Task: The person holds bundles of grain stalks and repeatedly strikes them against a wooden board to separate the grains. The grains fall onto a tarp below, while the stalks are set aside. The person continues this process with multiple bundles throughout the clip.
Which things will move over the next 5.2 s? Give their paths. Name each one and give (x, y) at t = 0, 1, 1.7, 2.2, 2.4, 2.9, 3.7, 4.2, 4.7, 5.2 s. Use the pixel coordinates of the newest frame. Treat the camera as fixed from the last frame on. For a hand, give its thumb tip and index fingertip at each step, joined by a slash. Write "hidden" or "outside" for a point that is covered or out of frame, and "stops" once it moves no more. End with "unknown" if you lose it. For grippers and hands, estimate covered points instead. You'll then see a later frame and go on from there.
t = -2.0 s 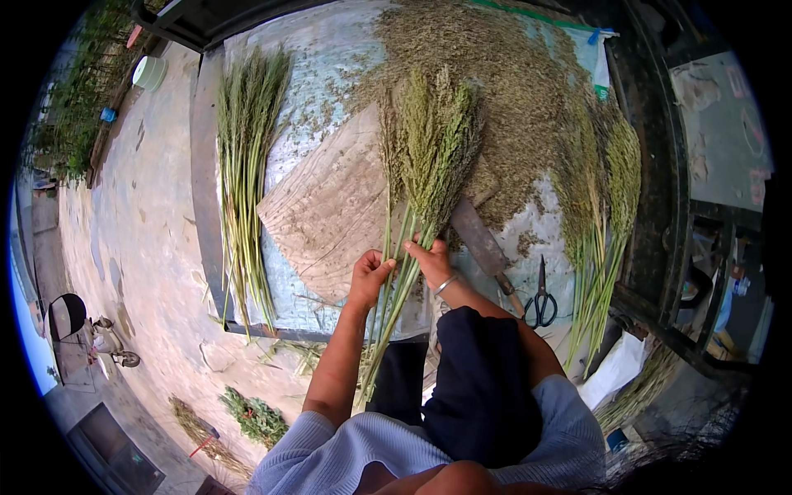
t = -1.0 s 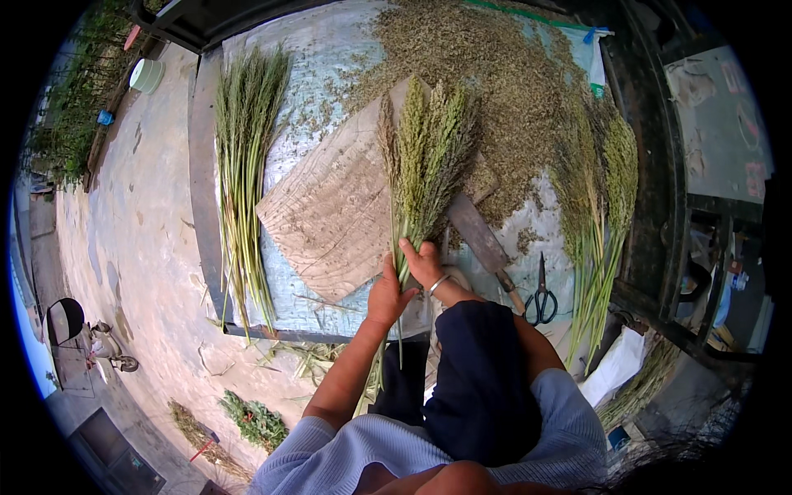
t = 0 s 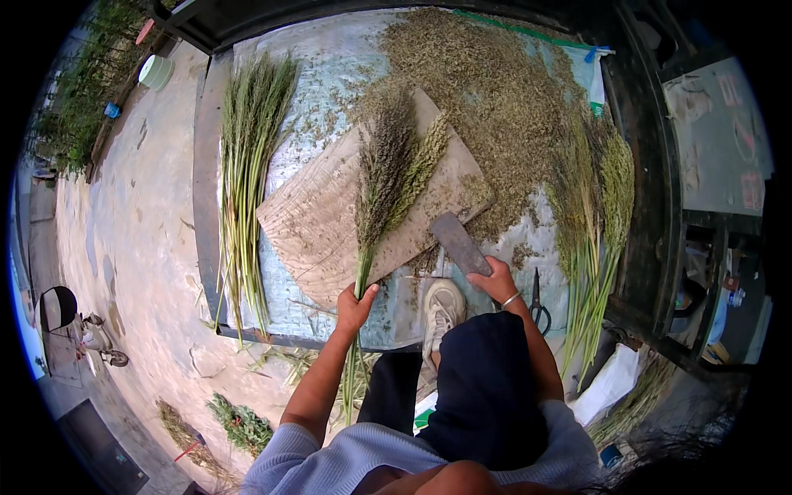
broad-bladed knife with wooden handle: (479, 264) (463, 153) (476, 163) (449, 204) (488, 166) (471, 182) (450, 202) (480, 174) (420, 218) (427, 240)
left hand: (373, 286)/(368, 290) (355, 295)/(345, 304) (339, 285)/(331, 291) (338, 292)/(330, 295) (343, 285)/(336, 288) (339, 287)/(330, 295) (334, 290)/(326, 291) (336, 285)/(326, 287) (355, 298)/(345, 317) (357, 298)/(345, 317)
right hand: (469, 274)/(475, 267) (441, 149)/(452, 151) (460, 160)/(467, 157) (424, 206)/(434, 205) (462, 163)/(472, 163) (446, 175)/(456, 172) (428, 196)/(433, 198) (459, 163)/(467, 162) (399, 224)/(408, 221) (396, 248)/(402, 247)

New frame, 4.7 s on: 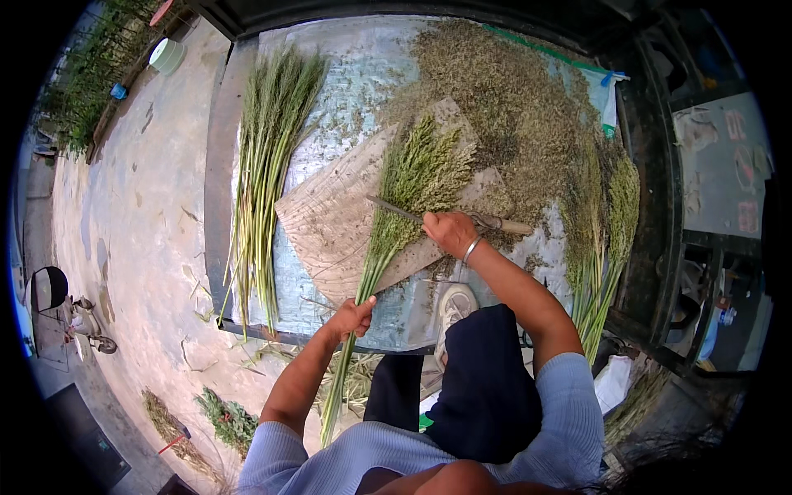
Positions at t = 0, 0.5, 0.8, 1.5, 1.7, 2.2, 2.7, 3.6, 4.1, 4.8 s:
bundle of green sorghum stalks: (386, 238) (388, 241) (382, 244) (375, 287) (373, 296) (398, 253) (393, 247) (393, 242) (388, 245) (387, 247)
broad-bladed knife with wooden handle: (448, 223) (456, 244) (466, 192) (481, 161) (476, 165) (517, 221) (434, 255) (490, 197) (476, 185) (471, 187)
left hand: (375, 297)/(363, 315) (377, 297)/(362, 315) (374, 298)/(359, 317) (354, 358)/(343, 368) (349, 368)/(339, 376) (374, 306)/(378, 324) (388, 309)/(369, 305) (377, 306)/(374, 321) (375, 307)/(369, 330) (372, 309)/(369, 330)
right hand: (426, 226)/(435, 224) (425, 250)/(431, 250) (443, 192)/(451, 190) (459, 160)/(462, 156) (459, 156)/(467, 151) (503, 216)/(519, 214) (417, 260)/(419, 256) (470, 193)/(480, 191) (453, 188)/(452, 182) (446, 185)/(450, 182)

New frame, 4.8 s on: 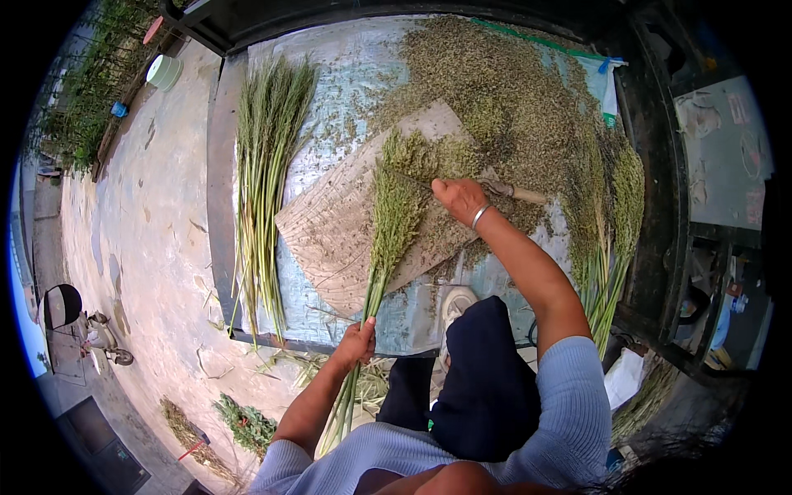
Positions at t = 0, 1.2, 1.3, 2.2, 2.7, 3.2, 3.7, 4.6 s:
bundle of green sorghum stalks: (385, 254) (394, 248) (391, 252) (388, 243) (388, 241) (383, 243) (391, 244) (380, 230)
broad-bladed knife with wooden handle: (465, 188) (438, 239) (453, 207) (526, 170) (512, 190) (461, 241) (499, 211) (496, 251)
left hand: (373, 316)/(372, 337) (379, 312)/(370, 319) (377, 313)/(365, 321) (364, 290)/(348, 293) (361, 290)/(344, 292) (358, 292)/(342, 295) (364, 304)/(347, 308) (361, 268)/(360, 292)
right hand: (439, 188)/(444, 185) (421, 244)/(418, 240) (440, 208)/(437, 201) (503, 160)/(511, 157) (490, 181)/(498, 178) (438, 241)/(446, 236) (479, 206)/(490, 203) (481, 248)/(494, 243)

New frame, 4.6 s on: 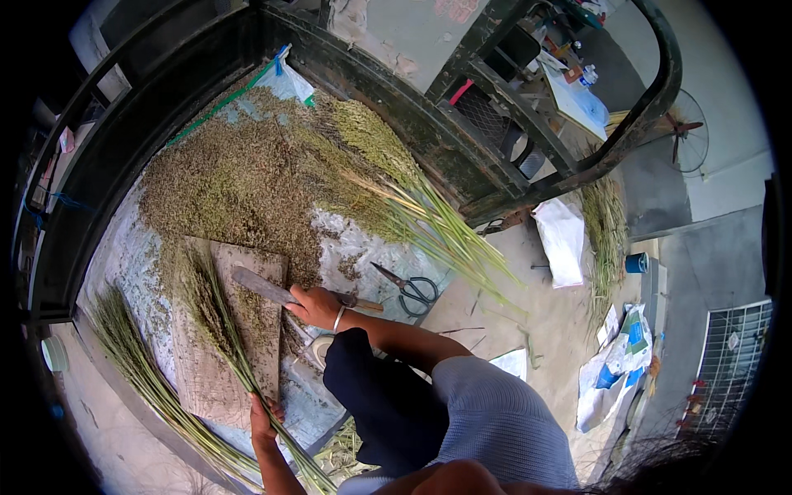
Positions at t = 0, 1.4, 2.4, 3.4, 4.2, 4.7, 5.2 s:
bundle of green sorghum stalks: (235, 356) (261, 348) (258, 360) (208, 338) (237, 353) stops
broad-bladed knife with wooden handle: (304, 298) (269, 314) (255, 245) (296, 291) (291, 302) (283, 342) (267, 283)
left hand: (249, 392)/(267, 406) (286, 388)/(296, 397) (274, 399)/(282, 408) (232, 375)/(217, 373) (260, 381)/(273, 382) (267, 385)/(270, 388) (268, 385)/(277, 396)
right hand: (290, 308)/(297, 295) (258, 335)/(260, 330) (235, 264)/(238, 255) (284, 298)/(293, 283) (281, 309)/(289, 296) (277, 358)/(278, 347) (253, 296)/(251, 291)

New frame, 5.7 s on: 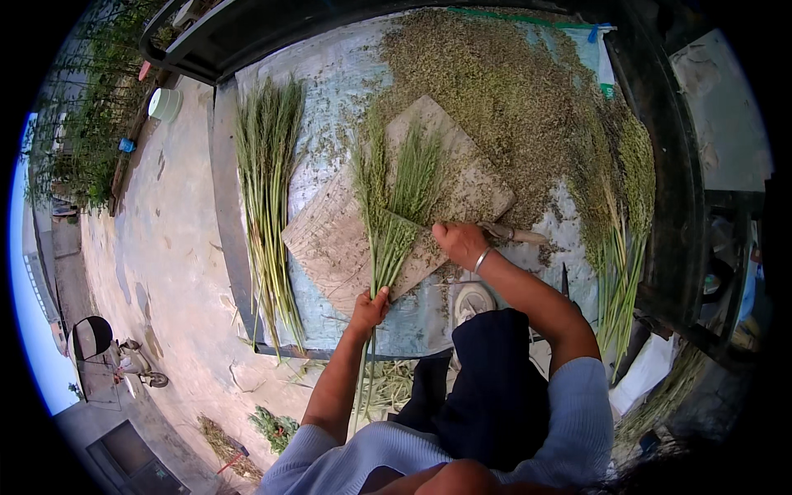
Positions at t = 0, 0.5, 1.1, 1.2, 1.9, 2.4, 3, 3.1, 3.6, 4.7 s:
bundle of green sorghum stalks: (387, 238) (392, 240) (395, 241) (397, 248) (404, 251) (409, 256) (411, 246) (405, 247) (402, 245) (402, 254)
broad-bladed knife with wooden handle: (465, 231) (454, 246) (502, 198) (494, 232) (484, 250) (486, 258) (505, 172) (511, 158) (492, 191) (471, 201)
left hand: (386, 290)/(384, 305) (388, 290)/(386, 305) (390, 296)/(392, 301) (392, 295)/(395, 295) (398, 304)/(394, 283) (408, 307)/(403, 306) (395, 290)/(393, 313) (391, 292)/(389, 314) (388, 287)/(390, 312) (391, 299)/(393, 324)
right hand: (439, 234)/(441, 229) (433, 245)/(440, 241) (484, 195)/(498, 190) (478, 232)/(493, 227) (465, 251)/(478, 244) (474, 262)/(489, 255) (481, 171)/(490, 170) (488, 148)/(499, 146) (469, 190)/(479, 187) (448, 200)/(454, 199)

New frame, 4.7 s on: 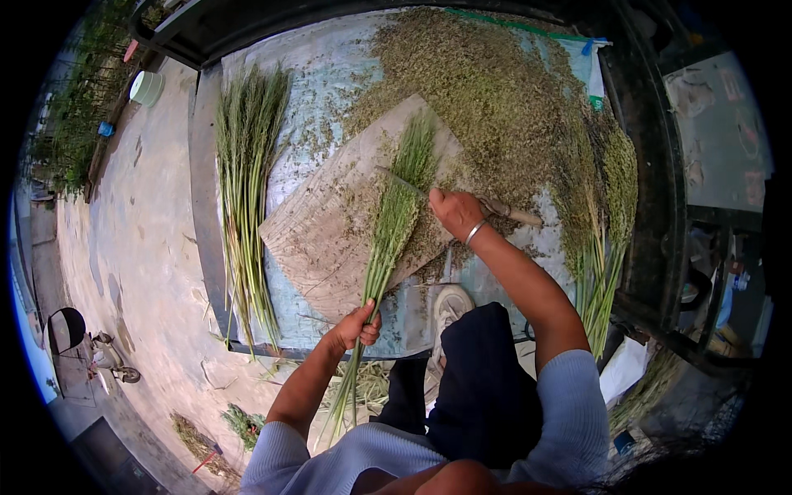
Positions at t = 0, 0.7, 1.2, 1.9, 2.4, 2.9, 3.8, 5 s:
bundle of green sorghum stalks: (382, 254) (379, 249) (377, 242) (356, 265) (339, 250) (374, 244) (375, 243) (385, 241)
broad-bladed knife with wooden handle: (455, 203) (506, 192) (491, 194) (485, 206) (474, 202) (434, 253) (507, 173) (478, 240)
left hand: (370, 299)/(372, 324) (357, 291)/(343, 298) (350, 291)/(337, 294) (323, 323)/(311, 322) (321, 305)/(308, 306) (348, 303)/(344, 294) (357, 288)/(342, 289) (347, 294)/(349, 266)
right hand: (432, 201)/(438, 200) (480, 184)/(490, 182) (464, 194)/(474, 189) (462, 199)/(471, 195) (462, 193)/(476, 191) (407, 256)/(417, 251) (478, 159)/(487, 154) (464, 241)/(479, 240)

